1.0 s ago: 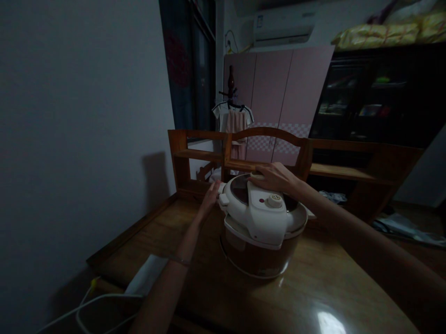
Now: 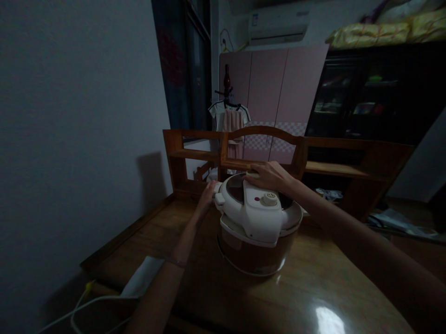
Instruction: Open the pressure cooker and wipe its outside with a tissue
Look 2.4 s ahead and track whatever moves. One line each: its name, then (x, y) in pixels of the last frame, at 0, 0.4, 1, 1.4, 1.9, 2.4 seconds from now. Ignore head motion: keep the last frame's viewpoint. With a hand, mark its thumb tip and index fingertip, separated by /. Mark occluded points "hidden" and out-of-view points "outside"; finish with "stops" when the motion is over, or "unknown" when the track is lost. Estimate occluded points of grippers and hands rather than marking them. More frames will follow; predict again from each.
left hand: (214, 181)/(221, 184) (214, 181)/(221, 184) (211, 180)/(221, 183) (212, 180)/(220, 183) (214, 182)/(219, 183) (222, 184)/(220, 188)

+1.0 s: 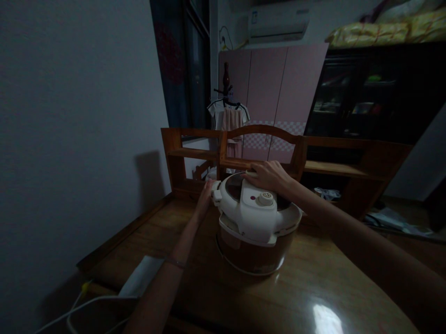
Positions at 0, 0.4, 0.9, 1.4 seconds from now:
left hand: (210, 179)/(219, 182) (211, 179)/(219, 182) (213, 181)/(218, 182) (221, 183)/(218, 187)

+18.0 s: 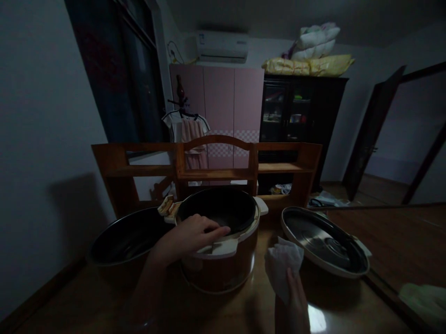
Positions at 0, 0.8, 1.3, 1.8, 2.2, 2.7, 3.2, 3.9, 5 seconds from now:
white tissue: (282, 265) (251, 244) (240, 261) (235, 260) (214, 273) (223, 277) (228, 269) (229, 273) (235, 264)
left hand: (227, 230)/(222, 241) (227, 261)/(226, 237) (227, 260)/(224, 237) (235, 237)/(224, 240) (235, 238)/(225, 236) (236, 237)/(226, 237) (236, 236)/(224, 237) (234, 230)/(223, 243) (227, 234)/(233, 228)
right hand: (275, 278)/(274, 257) (232, 270)/(246, 249) (225, 286)/(241, 259) (214, 285)/(233, 259) (201, 307)/(202, 273) (219, 302)/(217, 276) (206, 306)/(222, 268) (212, 311)/(220, 277) (227, 291)/(221, 262)

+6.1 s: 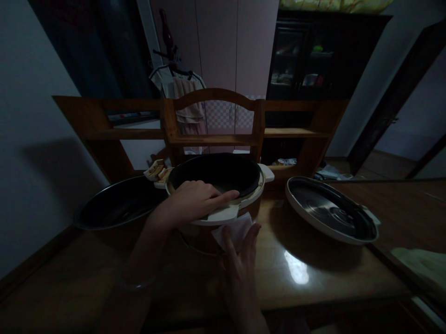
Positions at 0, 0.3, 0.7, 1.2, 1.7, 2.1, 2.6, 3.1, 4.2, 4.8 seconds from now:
white tissue: (234, 232) (234, 231) (263, 244) (262, 253) (261, 253) (265, 257) (265, 288) hidden (248, 217) (258, 212)
left hand: (232, 198)/(225, 204) (235, 196)/(221, 206) (233, 196)/(224, 203) (231, 196)/(223, 201) (233, 196)/(225, 200) (231, 197)/(226, 197) (232, 197)/(227, 196) (229, 197)/(225, 196) (237, 195)/(225, 200) (237, 194)/(225, 200)
right hand: (231, 254)/(226, 230) (233, 255)/(231, 230) (280, 249)/(270, 242) (279, 244)/(264, 236) (277, 243)/(262, 235) (281, 249)/(266, 240) (269, 297)/(274, 287) unknown

